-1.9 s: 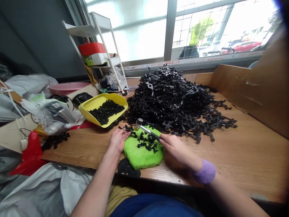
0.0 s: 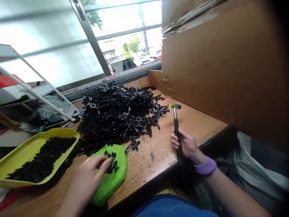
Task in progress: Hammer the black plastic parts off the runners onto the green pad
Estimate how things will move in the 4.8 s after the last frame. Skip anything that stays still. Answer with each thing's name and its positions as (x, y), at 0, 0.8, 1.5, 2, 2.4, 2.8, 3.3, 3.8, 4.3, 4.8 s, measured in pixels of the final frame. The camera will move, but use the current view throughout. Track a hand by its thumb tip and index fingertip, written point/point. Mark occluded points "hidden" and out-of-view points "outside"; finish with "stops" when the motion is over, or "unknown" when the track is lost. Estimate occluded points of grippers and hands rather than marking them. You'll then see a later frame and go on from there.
small hammer with black handle: (177, 128) (175, 128) (169, 129) (137, 147) (110, 158) (108, 166) (108, 165) (114, 159) (104, 158) (112, 155)
black plastic runner: (110, 158) (105, 161) (86, 191) (88, 189) (87, 189) (87, 189) (88, 187) (87, 189) (77, 183) (87, 171)
left hand: (114, 159)/(112, 161) (108, 159)/(106, 156) (87, 183)/(87, 186) (91, 180)/(86, 189) (90, 179)/(86, 188) (91, 180)/(86, 190) (92, 179)/(87, 188) (88, 181)/(83, 191) (78, 176)/(76, 178) (88, 165)/(86, 165)
right hand: (176, 128)/(175, 132) (175, 131)/(173, 134) (170, 134)/(168, 136) (143, 157)/(143, 156) (120, 165)/(124, 169) (121, 168)/(126, 170) (123, 164)/(127, 167) (125, 161)/(129, 165) (115, 159)/(119, 161) (123, 157)/(124, 158)

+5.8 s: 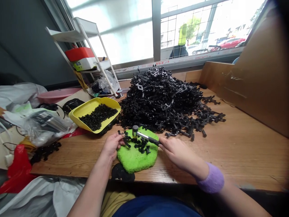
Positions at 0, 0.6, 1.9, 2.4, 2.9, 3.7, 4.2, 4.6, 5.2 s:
small hammer with black handle: (149, 139) (149, 137) (152, 133) (150, 134) (150, 135) (144, 140) (140, 142) (144, 140) (163, 144)
black plastic runner: (126, 139) (127, 139) (126, 137) (123, 141) (123, 142) (122, 143) (122, 142) (122, 145) (128, 158)
left hand: (127, 135)/(124, 137) (128, 134)/(125, 137) (127, 133)/(127, 132) (123, 136)/(123, 134) (122, 138)/(122, 136) (122, 138)/(120, 138) (123, 138)/(121, 139) (124, 140)/(122, 140) (132, 150)/(133, 146)
right hand: (160, 145)/(161, 147) (160, 144)/(158, 143) (160, 139)/(159, 144) (160, 141)/(157, 143) (159, 142)/(155, 141) (154, 146)/(158, 150) (151, 148)/(157, 153) (154, 146)/(157, 151) (173, 152)/(173, 159)

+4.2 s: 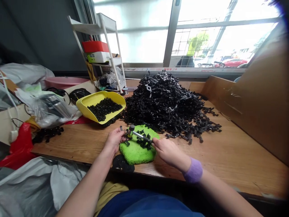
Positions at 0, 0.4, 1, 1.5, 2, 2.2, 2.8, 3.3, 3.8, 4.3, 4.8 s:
small hammer with black handle: (144, 138) (149, 137) (165, 142) (162, 137) (157, 136) (153, 143) (164, 137) (166, 137) (154, 137) (156, 130) (157, 137)
black plastic runner: (126, 136) (127, 138) (131, 150) (132, 149) (131, 149) (131, 149) (124, 135) (132, 131) (130, 131) stops
left hand: (128, 132)/(126, 132) (129, 134)/(127, 134) (136, 143)/(137, 141) (136, 143)/(137, 142) (136, 142)/(137, 141) (136, 142)/(137, 142) (124, 137)/(124, 132) (131, 132)/(128, 132) stops
right hand: (154, 145)/(159, 149) (157, 143)/(159, 148) (174, 150)/(173, 157) (169, 146)/(171, 153) (166, 144)/(166, 147) (165, 148)/(166, 151) (173, 144)/(174, 151) (174, 144)/(171, 147) (163, 143)/(166, 148) (165, 139)/(167, 145) (165, 144)/(164, 148)

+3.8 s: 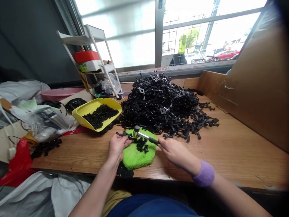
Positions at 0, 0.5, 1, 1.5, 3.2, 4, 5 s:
small hammer with black handle: (149, 139) (151, 131) (153, 138) (149, 141) (195, 143) (202, 145) (198, 145)
left hand: (129, 136)/(123, 137) (128, 136)/(122, 137) (128, 135)/(123, 137) (128, 136)/(123, 137) (83, 173)/(82, 173) (134, 159)/(130, 141) (126, 153)/(129, 151)
right hand: (159, 144)/(162, 148) (159, 140)/(163, 146) (161, 145)/(160, 149) (159, 145)/(162, 149) (199, 153)/(197, 157) (207, 155)/(201, 156) (203, 154)/(200, 158)

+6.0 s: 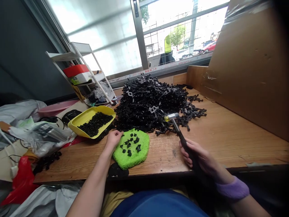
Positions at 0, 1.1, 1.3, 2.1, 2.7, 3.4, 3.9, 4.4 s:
small hammer with black handle: (181, 135) (198, 131) (208, 131) (220, 131) (219, 133) (203, 129) (206, 131) (203, 132)
black plastic runner: hidden hidden hidden hidden hidden hidden (192, 136) (114, 140)
right hand: (185, 142)/(182, 146) (200, 137)/(195, 140) (207, 136)/(203, 139) (218, 136)/(211, 137) (216, 136)/(211, 137) (201, 135)/(199, 136) (203, 138)/(201, 137) (200, 140)/(198, 139)

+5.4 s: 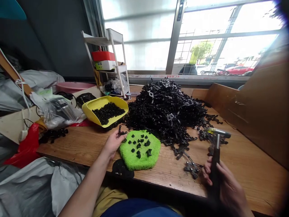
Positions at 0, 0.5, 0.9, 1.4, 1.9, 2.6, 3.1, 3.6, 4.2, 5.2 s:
small hammer with black handle: (216, 154) (216, 155) (225, 157) (156, 139) (145, 140) (149, 135) (145, 142) (148, 134) (149, 137) (144, 140)
left hand: (127, 135)/(126, 131) (123, 136)/(121, 135) (126, 135)/(125, 135) stops
right hand: (215, 163)/(211, 161) (214, 163)/(210, 160) (217, 166)/(207, 156) (166, 152)/(168, 158) (157, 147)/(160, 153) (159, 145)/(163, 152) (157, 149)/(160, 155) stops

